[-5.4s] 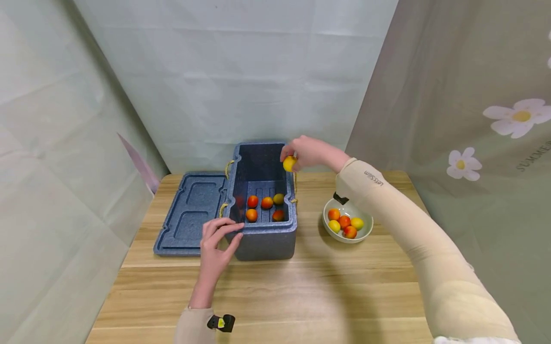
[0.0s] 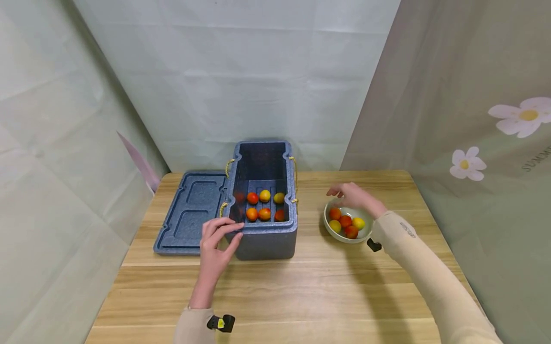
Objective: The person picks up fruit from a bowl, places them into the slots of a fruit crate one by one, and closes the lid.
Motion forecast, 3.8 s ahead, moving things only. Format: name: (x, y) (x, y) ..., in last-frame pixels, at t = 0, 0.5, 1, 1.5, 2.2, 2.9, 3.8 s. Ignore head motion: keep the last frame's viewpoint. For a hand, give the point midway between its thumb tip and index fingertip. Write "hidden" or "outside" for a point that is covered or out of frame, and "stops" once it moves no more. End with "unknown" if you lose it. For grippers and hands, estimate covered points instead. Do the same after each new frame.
small orange-red fruit: (335, 214) (335, 214) (335, 217) (336, 217) (339, 207) (333, 181) (295, 155)
right hand: (321, 201) (325, 212) (326, 219) (326, 219) (328, 210) (321, 184) (285, 158)

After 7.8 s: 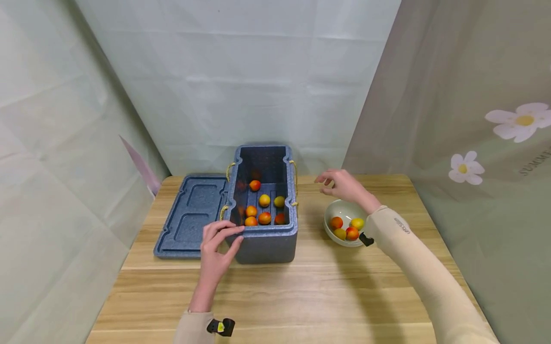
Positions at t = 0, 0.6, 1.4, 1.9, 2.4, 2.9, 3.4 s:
small red-orange fruit: (337, 223) (337, 223) (338, 221) (340, 217) (342, 205) (335, 187) (317, 169)
right hand: (309, 187) (323, 212) (328, 225) (328, 223) (330, 211) (323, 192) (307, 176)

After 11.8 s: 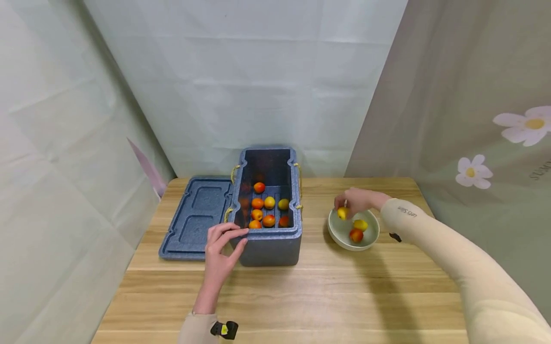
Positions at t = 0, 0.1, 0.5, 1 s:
small yellow fruit: (343, 213) (342, 207) (337, 184) (319, 163)
right hand: (334, 217) (333, 211) (327, 188) (310, 167)

